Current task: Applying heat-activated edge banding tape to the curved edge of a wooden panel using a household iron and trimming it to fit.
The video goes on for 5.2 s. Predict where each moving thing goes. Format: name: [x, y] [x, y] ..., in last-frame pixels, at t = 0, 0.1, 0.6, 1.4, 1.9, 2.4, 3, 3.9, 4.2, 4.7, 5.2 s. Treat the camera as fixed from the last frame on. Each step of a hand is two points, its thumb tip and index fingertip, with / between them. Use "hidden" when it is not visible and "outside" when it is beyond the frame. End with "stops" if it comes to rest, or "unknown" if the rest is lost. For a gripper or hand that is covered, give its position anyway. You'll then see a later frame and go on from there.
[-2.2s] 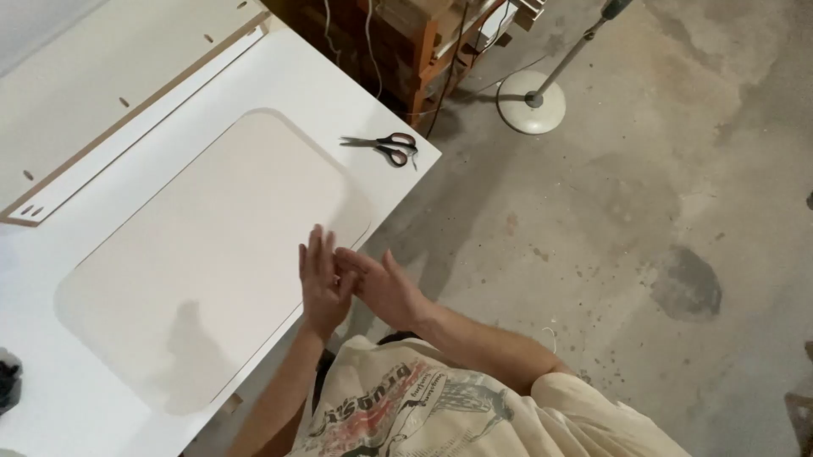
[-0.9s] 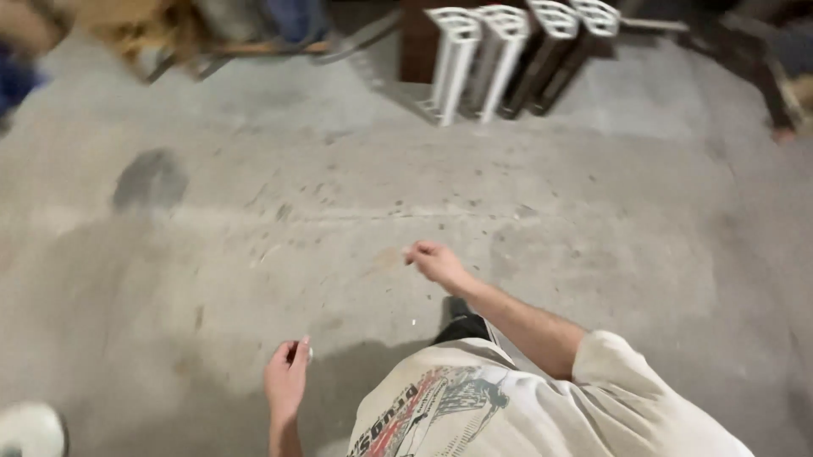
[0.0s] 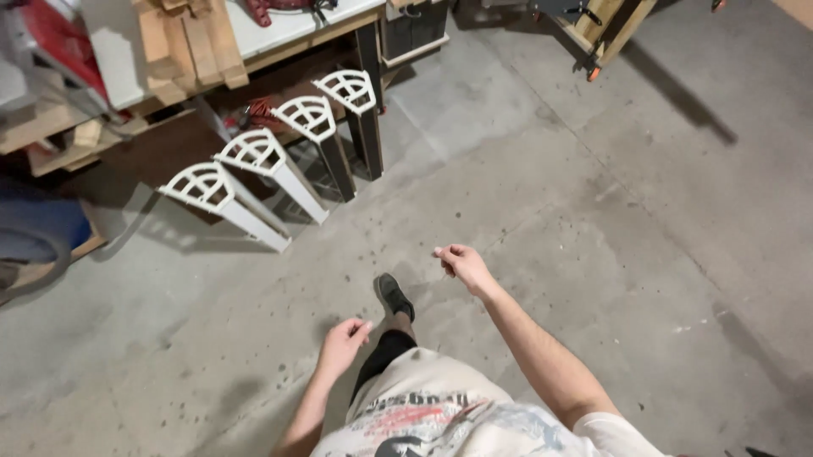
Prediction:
cross-shaped wooden stand: hidden hidden outside outside outside [231, 47] [54, 432] outside outside outside outside
left hand: [368, 325]/[367, 339] [367, 278]/[367, 285] [351, 140]/[351, 156] [366, 63]/[368, 77] [342, 21]/[338, 21] [271, 137]/[253, 135] outside outside outside outside outside
right hand: [436, 249]/[438, 262] [437, 221]/[440, 233] [417, 67]/[432, 69] outside [420, 20]/outside [344, 111]/[318, 75] [128, 301]/[141, 308] outside outside outside outside

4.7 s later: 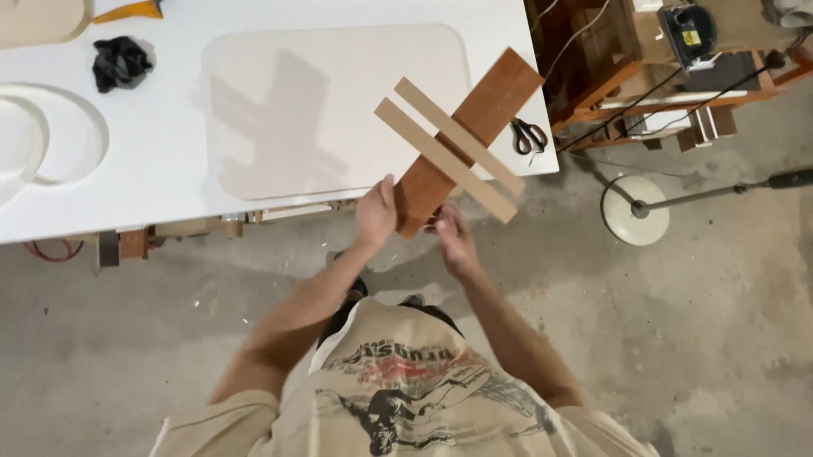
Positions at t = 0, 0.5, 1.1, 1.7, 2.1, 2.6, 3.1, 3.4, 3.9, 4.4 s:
white rounded wooden panel: [337, 112] [333, 113] [301, 114] [267, 109] [272, 106] [272, 106] [272, 106] [272, 106] [272, 106] [279, 109]
cross-shaped wooden stand: [455, 149] [459, 123] [461, 120] [458, 117] [457, 116] [457, 118] [461, 120] [471, 125] stops
black and red scissors: [525, 132] [525, 132] [525, 132] [525, 132] [525, 132] [525, 132] [523, 57] [499, 8] [492, 14] [492, 14]
left hand: [390, 181]/[394, 203] [382, 177]/[374, 147] [341, 186]/[340, 143] [300, 196]/[295, 154] [363, 170]/[358, 143] [425, 135]/[424, 109] [428, 136]/[428, 110] [441, 143]/[440, 113] [363, 217]/[346, 238] [177, 185]/[147, 184]
right hand: [444, 214]/[443, 205] [440, 157]/[445, 168] [460, 150]/[461, 162] [467, 140]/[474, 152] [468, 136]/[477, 150] [503, 144]/[505, 142] [526, 80]/[535, 80] [502, 38]/[511, 30] [435, 191]/[439, 198] [403, 145]/[423, 141]

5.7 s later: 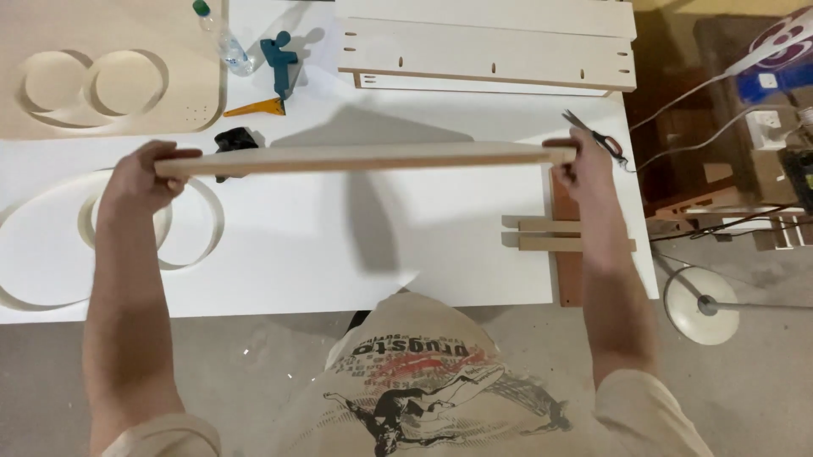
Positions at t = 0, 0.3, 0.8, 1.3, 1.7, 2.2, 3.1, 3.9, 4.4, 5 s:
white rounded wooden panel: [365, 156] [362, 89] [347, 76] [349, 76] [349, 85] [361, 179] [400, 187] [411, 198] [409, 206] [419, 205]
cross-shaped wooden stand: [563, 235] [563, 235] [568, 235] [523, 236] [525, 246] stops
left hand: [172, 165]/[175, 148] [122, 37]/[176, 71] [132, 22]/[166, 56] [135, 22]/[167, 54] [113, 38]/[180, 65] [176, 217]/[197, 177] [287, 227]/[250, 235] [296, 239]/[262, 247] [292, 244]/[276, 250] [304, 241]/[286, 247]
right hand: [572, 132]/[560, 141] [577, 50]/[569, 74] [559, 254]/[567, 210] [513, 254]/[517, 219] [518, 193]/[514, 188] [530, 157]/[528, 167] [570, 199]/[602, 170] [572, 207]/[598, 183] [567, 217]/[603, 187] [578, 217]/[614, 188]

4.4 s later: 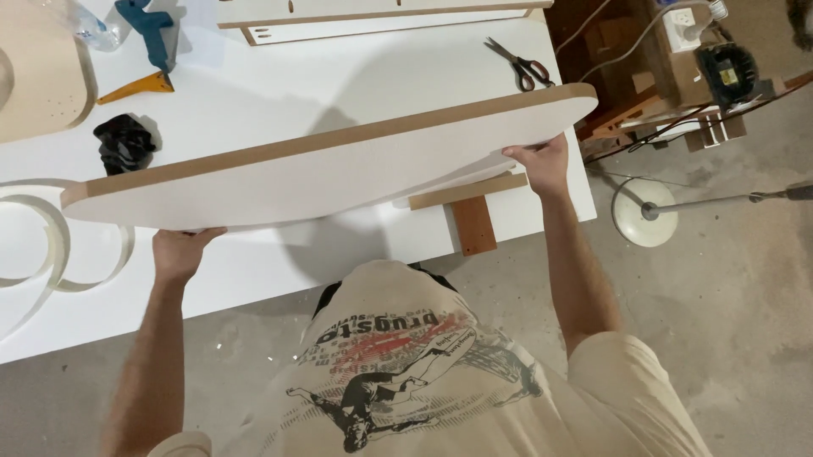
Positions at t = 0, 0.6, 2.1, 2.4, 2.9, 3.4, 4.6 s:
white rounded wooden panel: [337, 171] [350, 167] [355, 176] [354, 177] [358, 173] [361, 174] [390, 166]
left hand: [221, 234]/[204, 244] [234, 228]/[215, 239] [238, 237]/[217, 229] [236, 236]/[214, 226] [235, 227]/[217, 206] [241, 224]/[220, 219] [341, 366]/[344, 377]
right hand: [499, 155]/[530, 117] [511, 153]/[543, 116] [513, 155]/[534, 121] [509, 179]/[524, 152] [499, 179]/[508, 153] [503, 177]/[514, 164] [453, 363]/[454, 368]

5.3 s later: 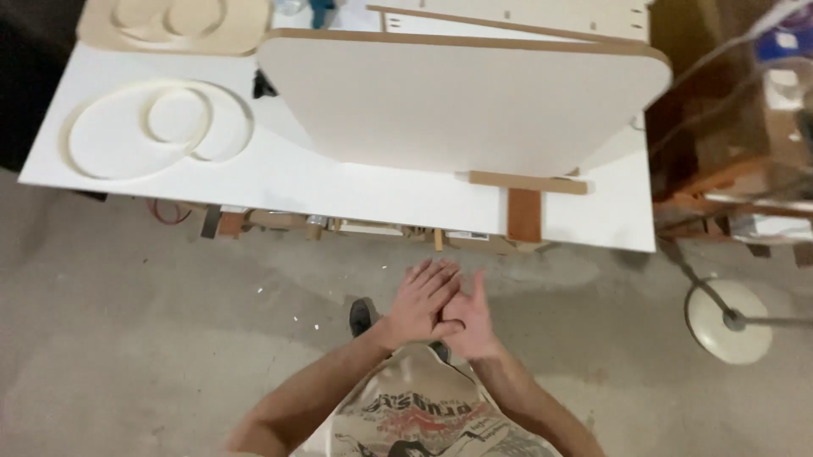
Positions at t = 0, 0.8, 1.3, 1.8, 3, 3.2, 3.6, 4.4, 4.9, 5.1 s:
coiled white edge banding tape: [155, 127] [149, 128] [79, 100] [44, 90] [64, 72] [69, 71] [72, 74] [84, 79] [83, 89] [80, 88]
left hand: [441, 296]/[438, 256] [243, 176]/[243, 169] [242, 106]/[239, 107] [210, 95]/[204, 104] [273, 50]/[274, 38] [274, 50]/[275, 38] [269, 52]/[271, 39] [265, 61]/[264, 49] [267, 77]/[265, 71] [273, 81]/[270, 75]
right hand: [472, 313]/[453, 271] [326, 246]/[324, 257] [260, 155]/[280, 145] [256, 113]/[253, 117] [448, 39]/[449, 31] [451, 44]/[443, 37] [452, 62]/[443, 47] [457, 68]/[455, 57] [452, 61]/[451, 59] [453, 60]/[451, 61]

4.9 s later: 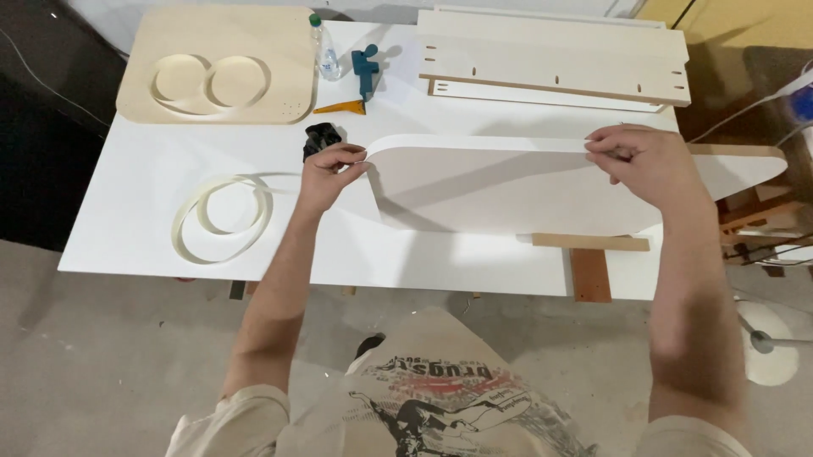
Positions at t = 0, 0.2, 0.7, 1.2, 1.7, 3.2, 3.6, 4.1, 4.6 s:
coiled white edge banding tape: [224, 216] [220, 215] [222, 211] [223, 213] [225, 213] [239, 211] stops
left hand: [367, 165]/[365, 160] [370, 167]/[367, 161] [366, 171]/[357, 158] [361, 171]/[360, 162] [365, 183]/[366, 176] stops

